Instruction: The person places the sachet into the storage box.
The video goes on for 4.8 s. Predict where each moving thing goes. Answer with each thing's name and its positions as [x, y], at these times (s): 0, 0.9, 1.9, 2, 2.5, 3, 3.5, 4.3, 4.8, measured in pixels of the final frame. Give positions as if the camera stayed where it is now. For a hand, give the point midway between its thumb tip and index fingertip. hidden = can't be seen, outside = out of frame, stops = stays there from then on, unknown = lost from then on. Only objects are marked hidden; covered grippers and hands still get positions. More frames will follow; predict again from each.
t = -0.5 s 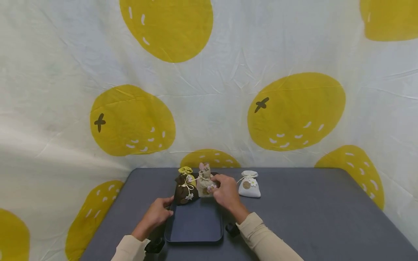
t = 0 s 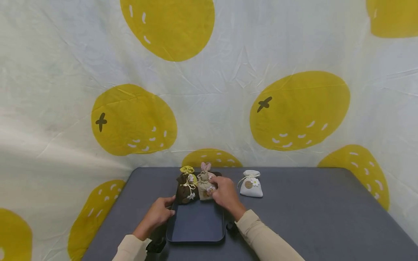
white drawstring sachet: [251, 185] [251, 185] [250, 184] [250, 184] [250, 184] [245, 179] [231, 179] [208, 185] [195, 189]
right hand: [213, 189] [235, 180] [258, 184] [257, 184] [257, 184] [255, 179] [244, 179] [223, 183] [209, 188]

